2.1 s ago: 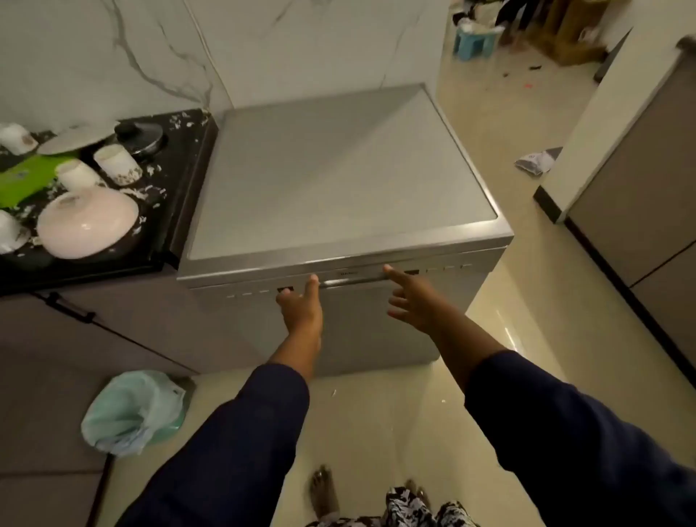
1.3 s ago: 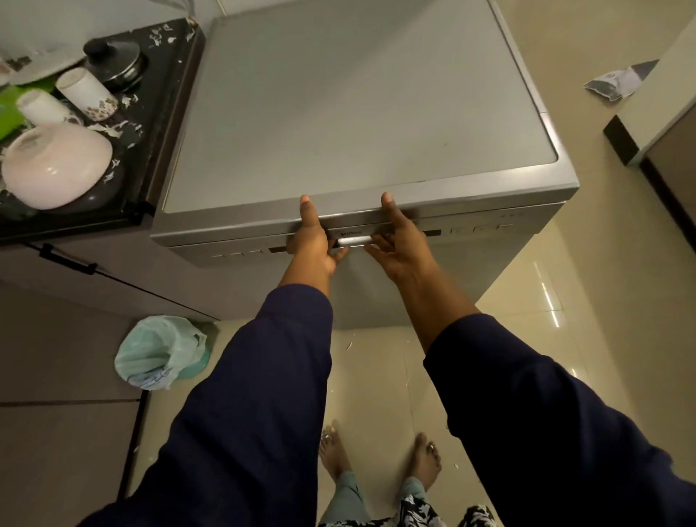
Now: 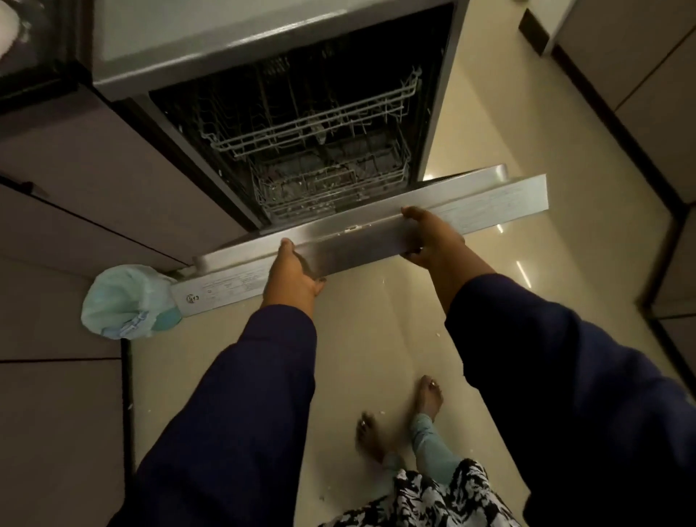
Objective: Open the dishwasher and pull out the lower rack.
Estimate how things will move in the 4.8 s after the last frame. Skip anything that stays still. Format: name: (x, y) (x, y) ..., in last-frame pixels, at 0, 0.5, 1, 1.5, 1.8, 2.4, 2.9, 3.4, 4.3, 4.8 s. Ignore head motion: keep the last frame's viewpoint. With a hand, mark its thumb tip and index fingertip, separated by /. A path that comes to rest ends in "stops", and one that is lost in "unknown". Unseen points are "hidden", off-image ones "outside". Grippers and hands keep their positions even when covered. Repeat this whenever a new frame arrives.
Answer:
stainless steel dishwasher door: (353, 226) (369, 278) (376, 297) (376, 299) (374, 300) (373, 290) (368, 300) stops
left hand: (296, 235)/(300, 256) (308, 343)/(326, 351) (355, 384)/(327, 362) (381, 398)/(361, 373) (383, 398)/(364, 375) (375, 380)/(356, 359) (327, 250)/(293, 219) (106, 153)/outside outside outside
right hand: (396, 208)/(432, 228) (423, 317)/(485, 326) (424, 354)/(423, 326) (424, 378)/(421, 353) (419, 384)/(419, 357) (420, 375)/(420, 349) (378, 244)/(379, 202) (282, 126)/(280, 26) outside outside

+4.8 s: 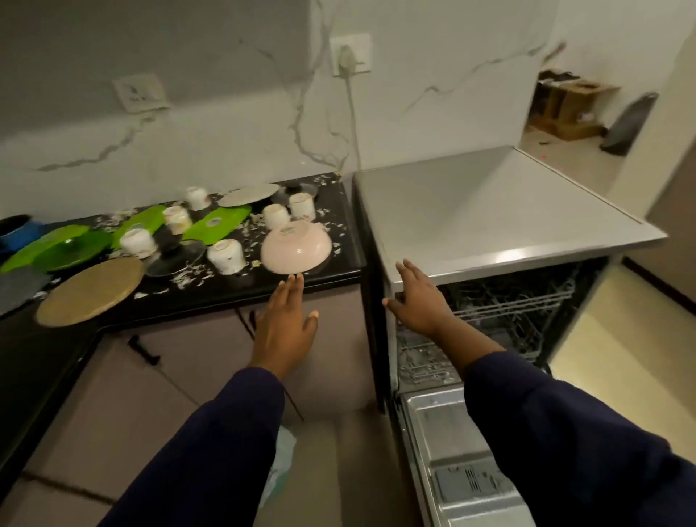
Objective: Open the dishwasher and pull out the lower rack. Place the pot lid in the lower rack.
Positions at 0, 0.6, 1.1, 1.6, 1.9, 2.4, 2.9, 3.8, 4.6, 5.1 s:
lower wire dish rack: (446, 356) (446, 356) (446, 356) (445, 352) (449, 376) (473, 419) (478, 432) (462, 442) stops
left hand: (316, 307)/(297, 269) (467, 349)/(468, 331) (455, 352)/(455, 335) (453, 351)/(453, 334) (469, 374)/(467, 357) (494, 401)/(491, 383) (495, 393)/(493, 372) (463, 240)/(457, 213) (218, 213)/(206, 191) (181, 222)/(168, 208)
right hand: (383, 297)/(398, 258) (506, 364)/(528, 364) (474, 356)/(480, 362) (477, 367)/(475, 365) (503, 417)/(503, 413) (534, 485)/(533, 478) (547, 490)/(564, 507) (497, 243)/(522, 226) (261, 215)/(280, 195) (235, 212)/(253, 191)

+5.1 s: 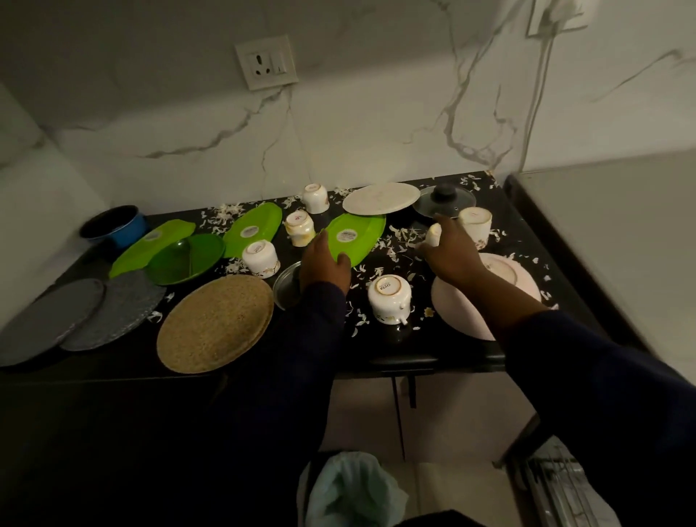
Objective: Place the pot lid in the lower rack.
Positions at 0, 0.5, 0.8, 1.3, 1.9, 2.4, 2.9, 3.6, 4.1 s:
glass pot lid with black knob: (290, 285) (290, 285) (318, 283) (305, 249) (334, 231) (514, 286) outside outside outside
left hand: (339, 252)/(319, 228) (304, 278)/(286, 261) (324, 277)/(307, 257) (305, 242)/(281, 232) (333, 216)/(316, 211) (485, 213)/(477, 210) outside outside outside
right hand: (417, 243)/(437, 211) (359, 253)/(373, 227) (366, 256)/(377, 229) (343, 245)/(362, 223) (357, 238)/(356, 230) (559, 260)/(552, 263) outside outside outside

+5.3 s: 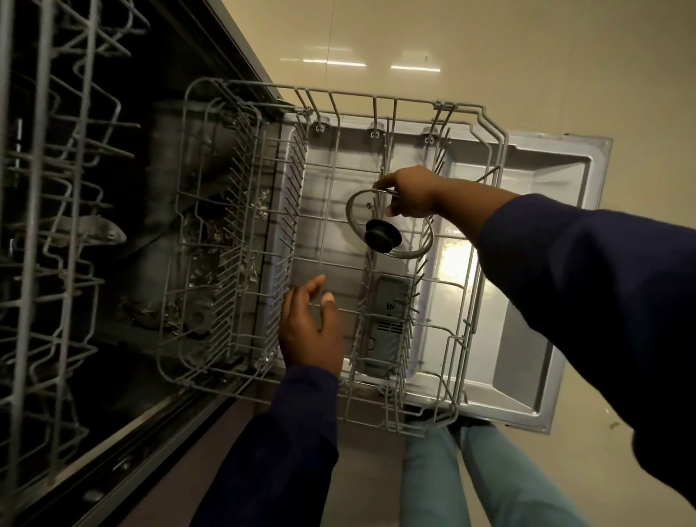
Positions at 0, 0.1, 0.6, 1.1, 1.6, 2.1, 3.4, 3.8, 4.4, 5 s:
glass pot lid with black knob: (388, 226) (388, 224) (388, 224) (397, 212) (408, 207) (407, 208) (400, 229) (400, 230) (392, 239) (392, 239)
left hand: (324, 295)/(324, 276) (323, 294)/(322, 275) (326, 292)/(326, 273) (340, 290)/(339, 272) (350, 289)/(349, 271) (360, 292)/(360, 275) (358, 295)/(358, 280) (358, 291)/(355, 274) (263, 359)/(233, 280) unknown
right hand: (387, 211)/(375, 181) (385, 206)/(372, 180) (378, 206)/(368, 185) (387, 191)/(372, 171) (400, 186)/(383, 163) (404, 187)/(387, 162) (399, 212)/(386, 189) (391, 213)/(391, 178) (396, 289)/(390, 241) unknown

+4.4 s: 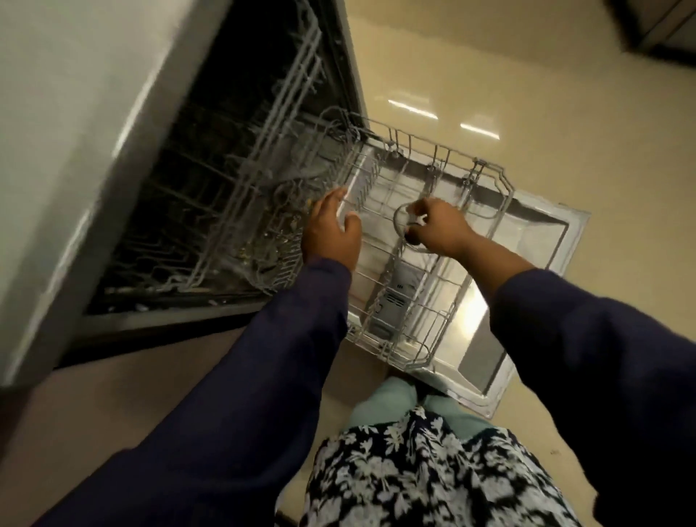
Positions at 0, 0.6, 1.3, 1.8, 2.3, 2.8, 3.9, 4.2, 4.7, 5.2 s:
glass pot lid with black knob: hidden outside outside outside outside outside outside (329, 202) (424, 245) (413, 244)
left hand: (354, 212)/(347, 189) outside outside outside outside outside outside (153, 229)/(170, 204) (340, 274)/(345, 268) (351, 278)/(357, 273)
right hand: (406, 226)/(410, 208) outside outside outside outside outside outside (328, 168)/(321, 126) (428, 233)/(424, 221) (416, 234)/(413, 219)

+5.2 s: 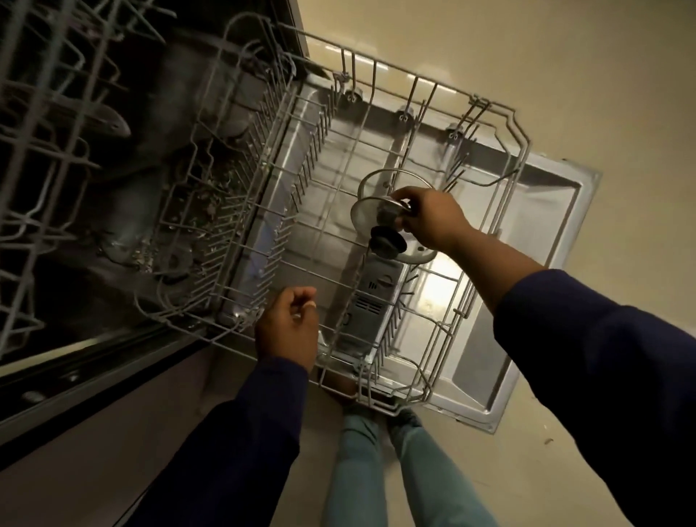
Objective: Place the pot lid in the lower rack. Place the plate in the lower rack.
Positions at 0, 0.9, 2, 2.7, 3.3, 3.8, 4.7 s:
left hand: (306, 302)/(314, 292) (304, 288)/(313, 278) unknown
right hand: (399, 217)/(391, 195) (401, 209)/(409, 194) unknown

